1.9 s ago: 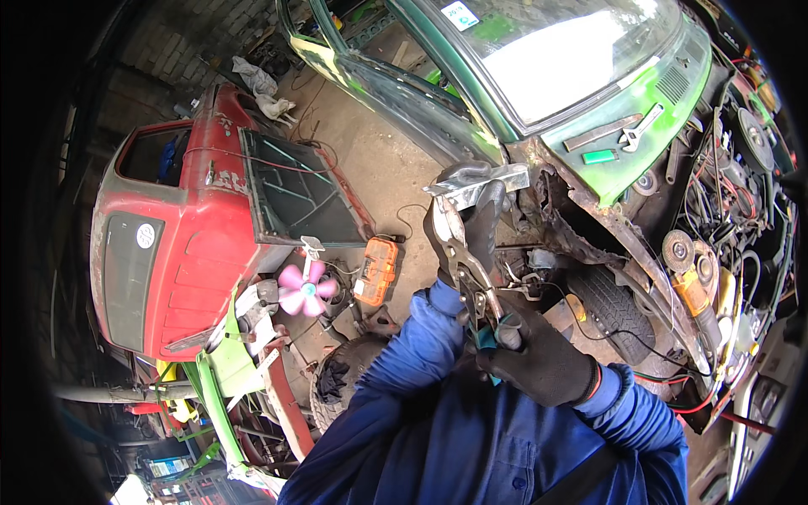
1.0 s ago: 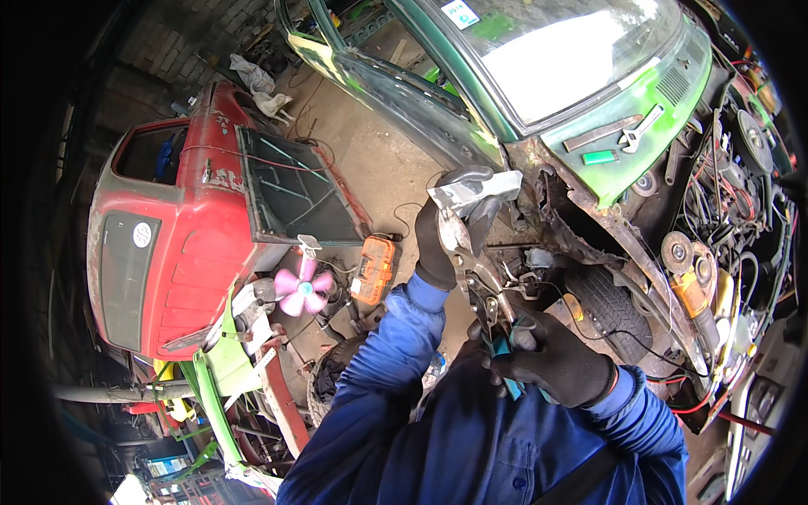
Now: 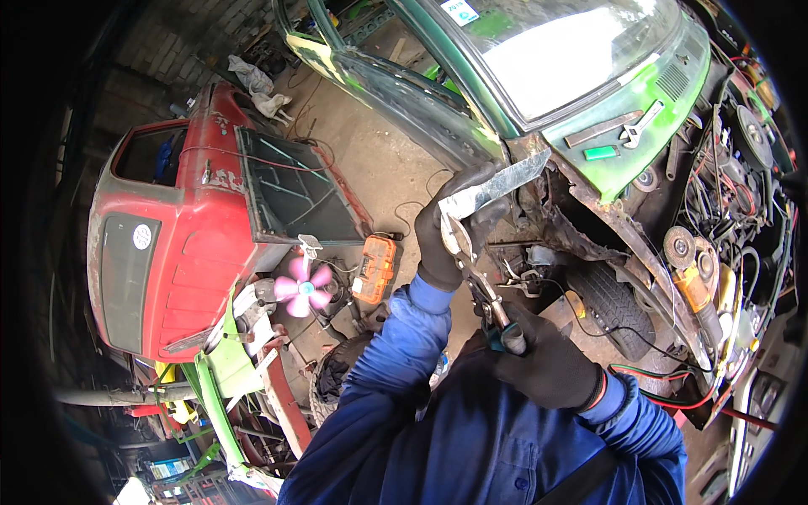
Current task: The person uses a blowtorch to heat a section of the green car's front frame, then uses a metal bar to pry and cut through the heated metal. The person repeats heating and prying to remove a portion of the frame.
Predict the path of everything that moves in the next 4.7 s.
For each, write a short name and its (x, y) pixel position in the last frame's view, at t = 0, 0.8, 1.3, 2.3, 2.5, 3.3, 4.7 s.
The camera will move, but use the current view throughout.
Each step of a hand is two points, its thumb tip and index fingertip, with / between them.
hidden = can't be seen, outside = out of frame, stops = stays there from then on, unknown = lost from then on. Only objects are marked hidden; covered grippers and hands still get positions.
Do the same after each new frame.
silver sheet metal strip: (495, 184) (498, 192) (503, 198) (457, 293) (451, 305) (503, 266) (604, 112)
steel locking pliers: (477, 278) (480, 281) (482, 274) (615, 218) (659, 151) (640, 123) (640, 123)
teal-handled tin snips: (492, 332) (496, 337) (495, 333) (582, 268) (628, 205) (611, 99) (611, 99)
left hand: (502, 205)/(485, 166) (505, 214)/(490, 179) (457, 214)/(493, 187) (454, 274)/(458, 271) (447, 281)/(454, 282) (484, 259)/(496, 258) (586, 140)/(594, 114)
right hand: (499, 363)/(487, 316) (508, 370)/(484, 315) (494, 362)/(487, 325) (591, 246)/(597, 246) (637, 159)/(637, 173) (623, 161)/(634, 152) (714, 363)/(733, 359)

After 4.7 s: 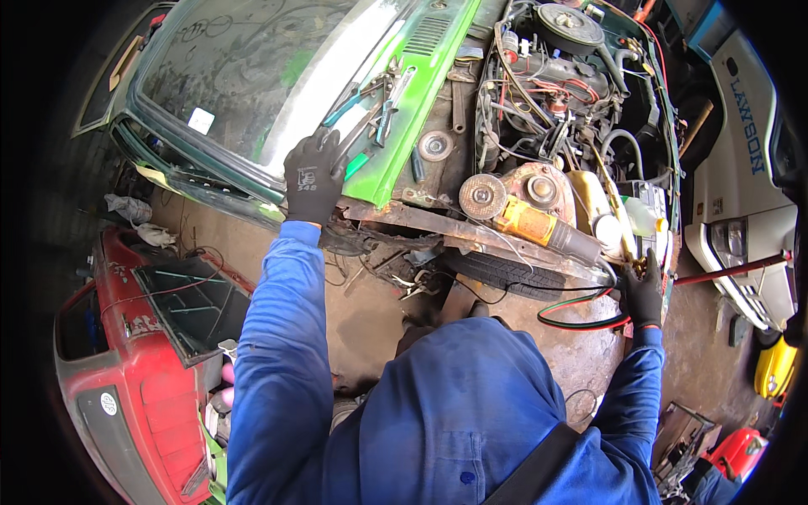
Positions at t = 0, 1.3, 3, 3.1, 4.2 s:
silver sheet metal strip: (350, 121) (334, 142) stops
green lighter: (355, 165) hidden (383, 344) (384, 342) hidden
brass gas blowtorch: (619, 215) (428, 305) (476, 406) stops
left hand: (343, 159)/(336, 133) (429, 366)/(444, 347) (364, 339)/(387, 345) (366, 336)/(388, 345) (453, 382)/(470, 370)
right hand: (628, 265)/(650, 248) (454, 414)/(489, 351) (529, 476)/(533, 447) (531, 475)/(533, 447) (520, 474)/(522, 442)

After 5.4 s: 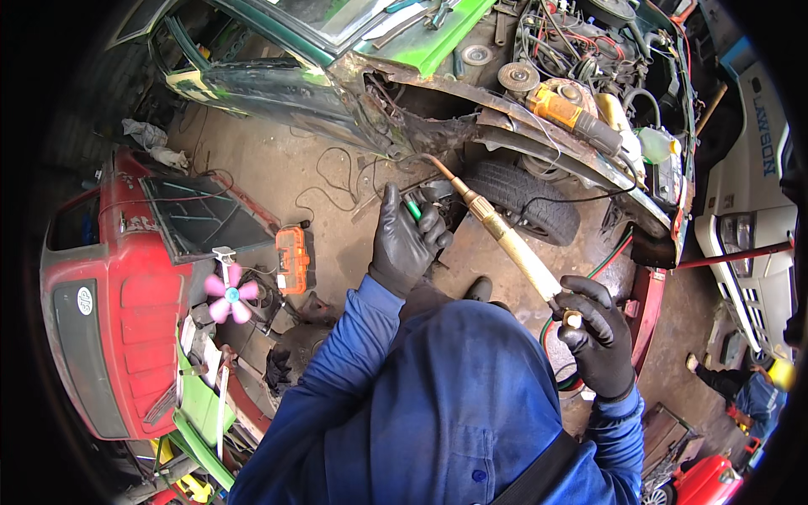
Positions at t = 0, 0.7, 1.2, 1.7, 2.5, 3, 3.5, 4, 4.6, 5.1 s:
green lighter: (413, 210) (383, 181) hidden hidden (394, 183) hidden hidden hidden hidden hidden
brass gas blowtorch: (505, 236) (479, 254) (470, 267) (464, 268) (487, 225) (485, 216) (484, 220) (484, 211) (501, 197) (505, 199)
left hand: (396, 182)/(426, 192) (359, 160)/(382, 163) (365, 163)/(373, 172) (376, 169)/(376, 183) (380, 162)/(408, 168) (479, 217)/(493, 220) (492, 226)/(492, 235) (494, 226)/(489, 235) (543, 312)/(560, 275) (543, 313)/(562, 279)
right hand: (558, 336)/(561, 301) (534, 353)/(540, 314) (529, 364)/(531, 330) (527, 356)/(523, 327) (556, 331)/(553, 303) (547, 321)/(545, 288) (553, 289)/(540, 291) (550, 280)/(540, 279) (572, 268)/(554, 268) (577, 271)/(556, 269)

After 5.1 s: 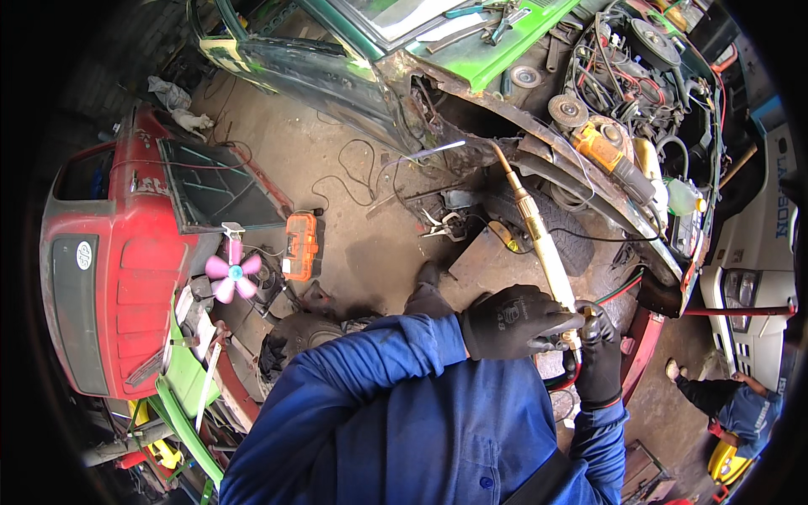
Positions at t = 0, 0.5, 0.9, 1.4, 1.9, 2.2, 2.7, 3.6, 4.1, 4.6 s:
green lighter: hidden hidden hidden hidden hidden hidden hidden hidden (523, 269) (472, 61)
left hand: (556, 349)/(580, 320) (555, 348)/(580, 320) (555, 344)/(581, 317) (555, 335)/(581, 308) (550, 334)/(581, 308) (549, 336)/(581, 308) (550, 337)/(581, 312) (553, 336)/(584, 312) (539, 296)/(548, 242) (473, 61)/(470, 55)
right hand: (595, 316)/(574, 308) (596, 316)/(574, 308) (595, 311)/(573, 308) (595, 302)/(574, 299) (593, 300)/(574, 297) (593, 303)/(573, 300) (595, 304)/(574, 300) (596, 304)/(575, 301) (592, 307)/(573, 303) (557, 308)/(546, 306)

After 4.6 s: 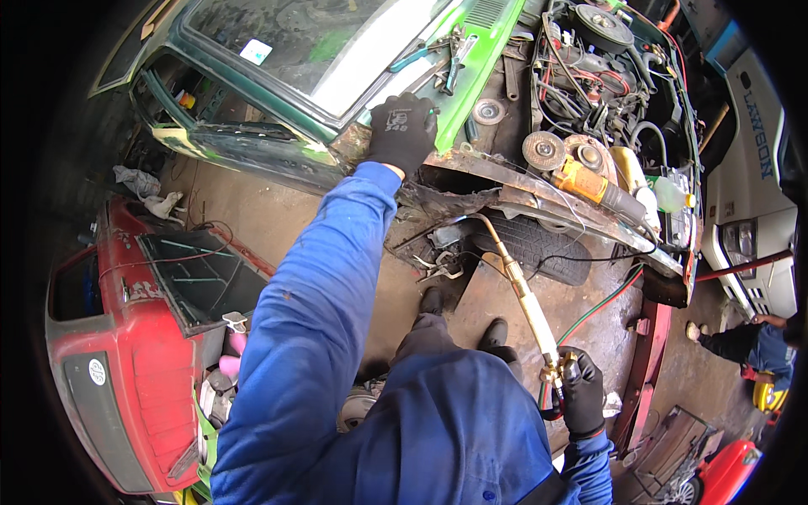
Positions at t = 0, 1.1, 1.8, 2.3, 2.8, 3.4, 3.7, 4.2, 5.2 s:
silver sheet metal strip: (401, 86) (408, 71) (399, 73) (346, 115) (385, 227) (396, 235) (388, 196) (400, 183) (394, 175)
green lighter: (431, 120) (409, 102) (409, 102) (409, 102) (409, 102) hidden hidden hidden hidden
brass gas blowtorch: (524, 293) (505, 285) (508, 286) (512, 289) (524, 299) (518, 295) (510, 297) stops
left hand: (432, 118)/(427, 111) (407, 113)/(399, 89) (373, 99)/(369, 98) (302, 136)/(300, 122) (357, 209)/(346, 191) (373, 215)/(375, 219) (364, 185)/(359, 183) (383, 176)/(378, 173) (386, 172)/(380, 184)
right hand: (569, 360)/(558, 355) (533, 362)/(526, 358) (542, 362)/(535, 357) (555, 360)/(546, 357) (580, 349)/(566, 351) (567, 337)/(557, 343) (559, 338)/(549, 343) stops

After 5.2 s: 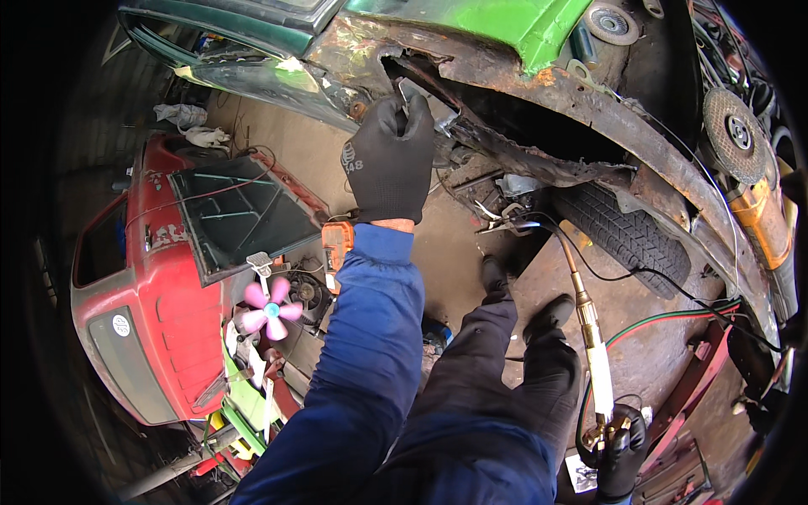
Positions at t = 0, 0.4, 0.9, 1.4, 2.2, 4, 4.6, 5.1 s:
brass gas blowtorch: (591, 331) (592, 330) (605, 333) (616, 328) (605, 333) (622, 321) (617, 320) (616, 320)
left hand: (421, 99)/(410, 120) (418, 89)/(403, 115) (401, 81)/(382, 91) (409, 85)/(388, 104) (400, 75)/(381, 104) (415, 79)/(396, 102) (412, 80)/(396, 108) (406, 76)/(394, 114)
right hand: (623, 427)/(613, 412) (633, 426)/(625, 404) (653, 416)/(644, 400) (662, 410)/(652, 393) (657, 407)/(646, 392) (675, 395)/(665, 381) (670, 393)/(660, 380) (671, 392)/(658, 380)

